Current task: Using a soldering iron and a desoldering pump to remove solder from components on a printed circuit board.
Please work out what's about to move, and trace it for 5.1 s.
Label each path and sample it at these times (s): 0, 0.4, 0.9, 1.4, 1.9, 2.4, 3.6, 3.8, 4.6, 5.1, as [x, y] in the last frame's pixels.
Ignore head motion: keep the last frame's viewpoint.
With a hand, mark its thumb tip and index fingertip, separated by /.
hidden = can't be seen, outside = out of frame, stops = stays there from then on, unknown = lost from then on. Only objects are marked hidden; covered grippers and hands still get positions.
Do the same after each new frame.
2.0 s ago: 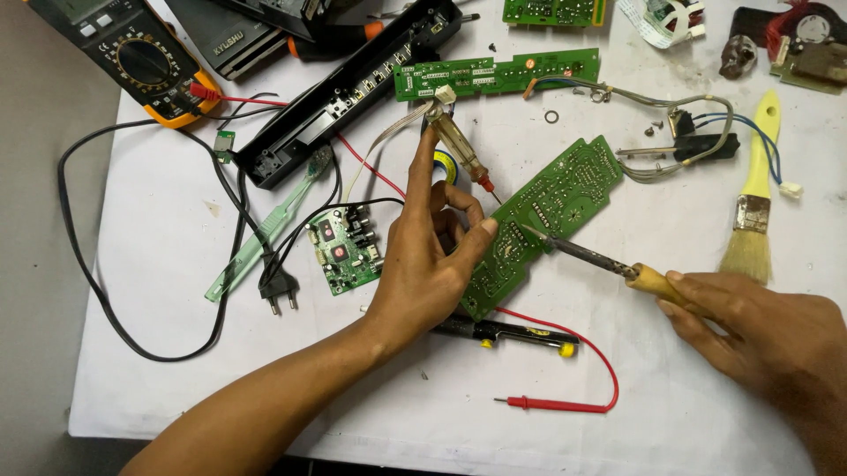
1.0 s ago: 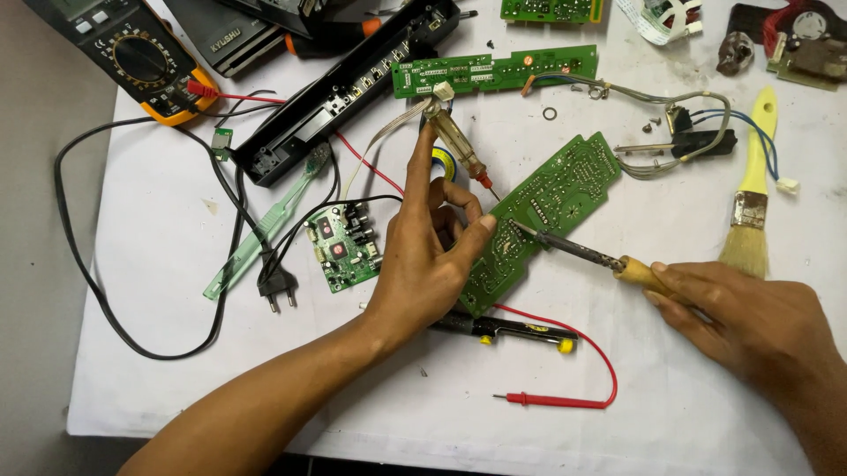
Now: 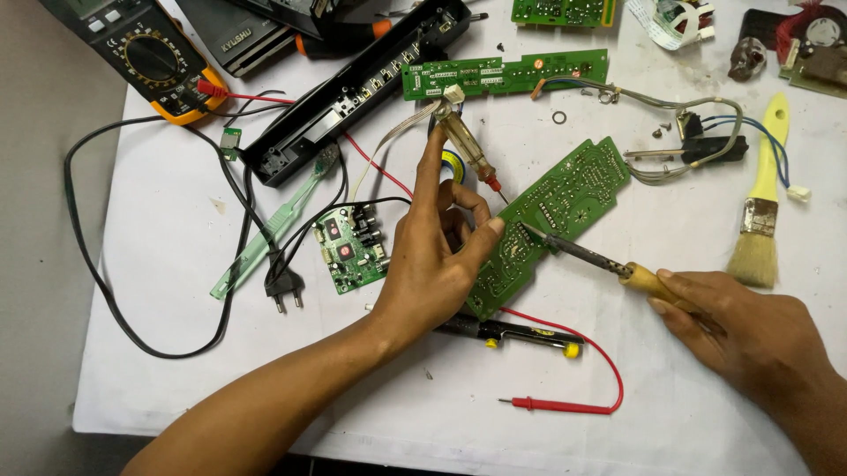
soldering iron with wooden handle: [629, 274] [626, 274] [626, 274] [629, 277] [631, 275] [637, 279] [641, 279] [650, 278] [646, 284] [643, 284]
right hand: [664, 310]/[667, 280] [661, 309]/[662, 281] [659, 311]/[667, 284] [663, 313]/[669, 285] [667, 308]/[672, 284] [673, 307]/[680, 280] [679, 306]/[687, 282] [686, 302]/[698, 278] [681, 307]/[689, 283] [682, 309]/[685, 279]

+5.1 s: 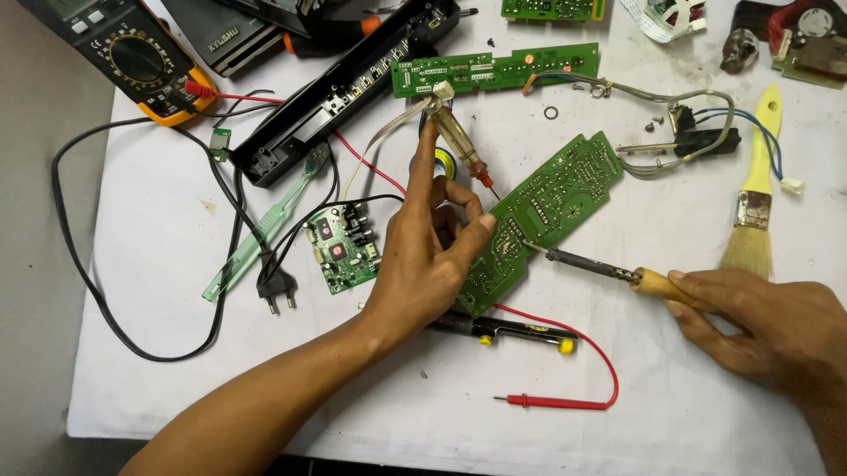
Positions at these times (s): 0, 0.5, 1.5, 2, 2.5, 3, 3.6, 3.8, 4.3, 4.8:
soldering iron with wooden handle: [638, 279] [640, 279] [631, 267] stops
clear-handled tester screwdriver: [459, 145] [460, 144] [461, 145] [463, 146] [467, 144] [480, 144] [484, 141] stops
left hand: [489, 218]/[427, 121] [488, 216]/[427, 120] [490, 218]/[429, 121] [488, 219]/[427, 121] [488, 219]/[430, 119] [495, 222]/[448, 115] [497, 222]/[459, 112] [494, 220]/[458, 110] [495, 218]/[457, 107] [494, 219]/[443, 97]

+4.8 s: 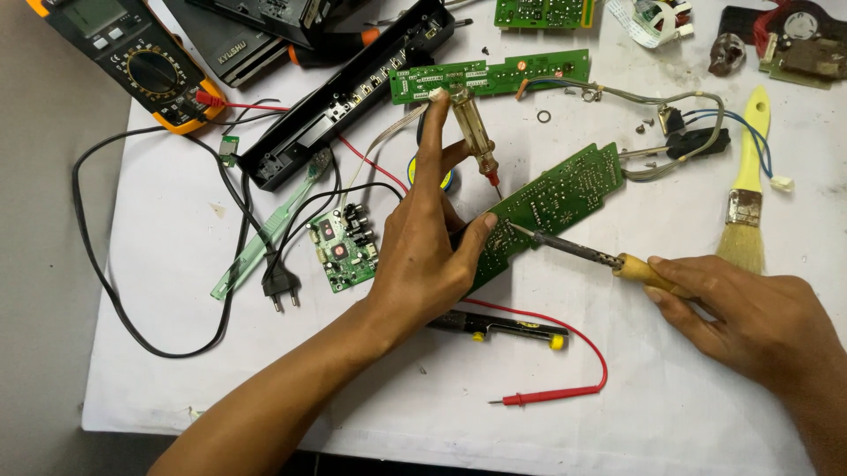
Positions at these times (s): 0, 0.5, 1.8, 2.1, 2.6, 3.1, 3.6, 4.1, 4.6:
soldering iron with wooden handle: [619, 264] [726, 246] [654, 249] [647, 224] [638, 237] [640, 198] [653, 215] [702, 210] [756, 258]
wide green circuit board with yellow transformer: [536, 217] [542, 222] [538, 258] [533, 258] [528, 254] [533, 253] [530, 250] [546, 264] [558, 262]
clear-handled tester screwdriver: [476, 140] [505, 161] [564, 306] [560, 289] [568, 263] [570, 255] [543, 241] [574, 290] [573, 289]
left hand: [486, 218]/[434, 102] [492, 242]/[464, 132] [515, 288]/[533, 285] [519, 302]/[515, 304] [520, 285]/[531, 293] [555, 292]/[587, 345] [517, 264]/[557, 253] [553, 323]/[603, 322] [560, 321]/[600, 322]
right hand: [663, 293]/[661, 269] [735, 271]/[741, 235] [560, 335]/[630, 296] [554, 312]/[624, 263] [562, 272]/[594, 246] [567, 261]/[593, 236] [577, 289]/[609, 250] [661, 264]/[651, 241] [735, 295]/[712, 275]

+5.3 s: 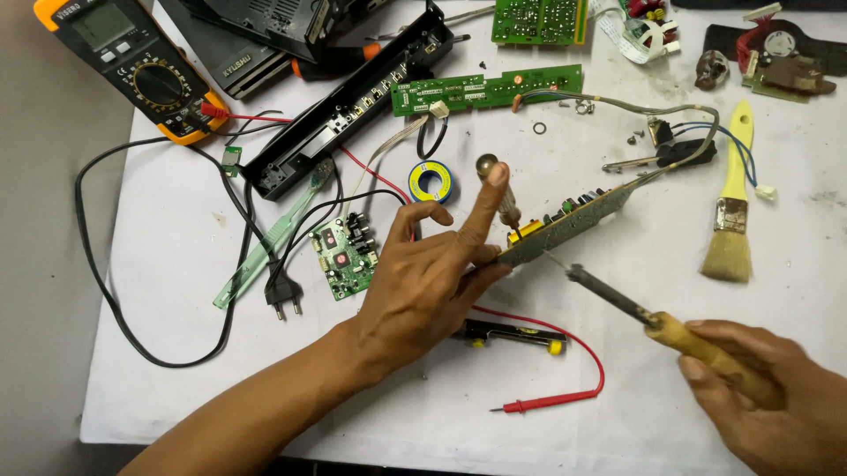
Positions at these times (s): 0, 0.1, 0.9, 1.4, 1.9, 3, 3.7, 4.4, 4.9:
soldering iron with wooden handle: [658, 325] [634, 322] [669, 301] [673, 304] [668, 305] [631, 321] [611, 312] stops
wide green circuit board with yellow transformer: [545, 238] [548, 249] [540, 256] [538, 251] [537, 252] [533, 249] stops
clear-handled tester screwdriver: [502, 196] [493, 188] [483, 177] [475, 166] [487, 165] [495, 166] stops
left hand: [508, 258]/[494, 184] [502, 266]/[478, 170] [495, 282]/[488, 174] [455, 281]/[489, 181] [461, 297]/[500, 197] [470, 301]/[468, 251] [469, 299]/[464, 257] [476, 302]/[464, 252] [477, 301]/[463, 252]
right hand: [691, 359]/[703, 326] [668, 359]/[680, 325] [690, 334]/[715, 310] [696, 339]/[720, 313] [693, 339]/[715, 312] [661, 361]/[670, 333] [644, 344]/[655, 323] [648, 341]/[647, 308] [650, 337]/[648, 308]

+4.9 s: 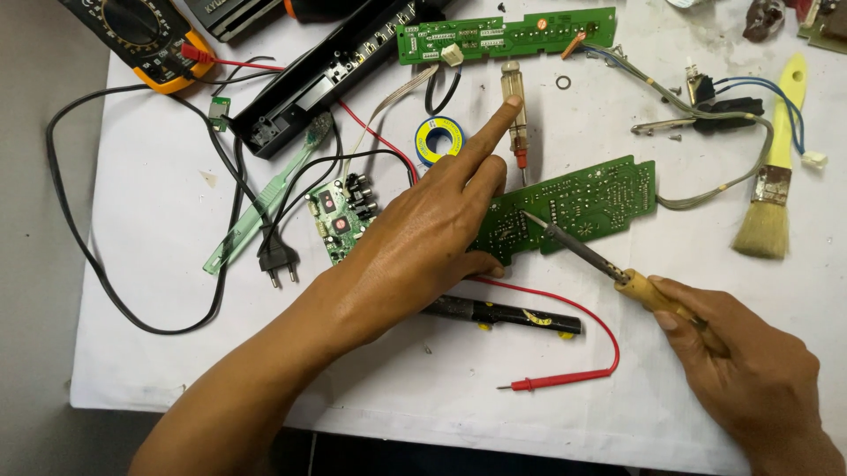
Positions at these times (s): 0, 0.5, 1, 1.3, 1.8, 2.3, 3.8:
soldering iron with wooden handle: [626, 280] [627, 282] [628, 283] [627, 285] [627, 287] [629, 290] [659, 282]
right hand: [669, 312]/[669, 282] [669, 315]/[669, 287] [669, 314]/[670, 287] [671, 317]/[671, 290] [672, 318]/[669, 291] [672, 319]/[669, 293] [704, 312]/[707, 291]

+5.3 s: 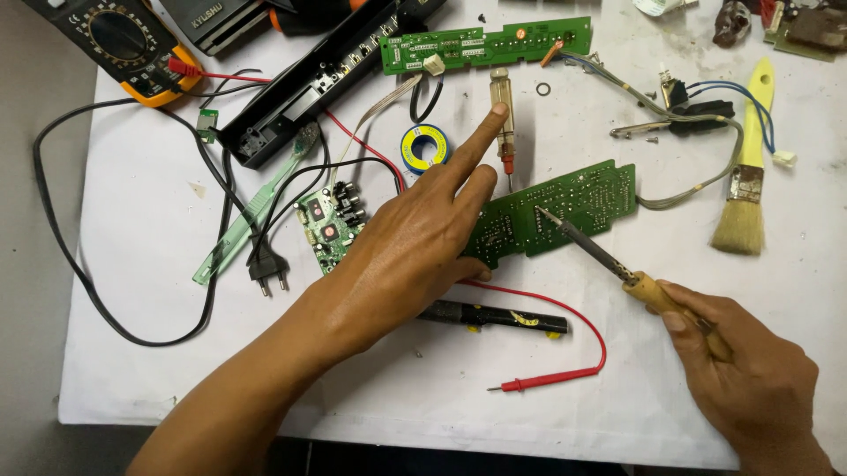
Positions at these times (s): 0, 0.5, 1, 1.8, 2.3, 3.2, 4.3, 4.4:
right hand: [679, 311]/[680, 290] [679, 311]/[679, 288] [678, 311]/[679, 287] [679, 314]/[682, 289] [682, 315]/[679, 294] [665, 321]/[671, 293] [669, 320]/[680, 294] [661, 319]/[673, 294]

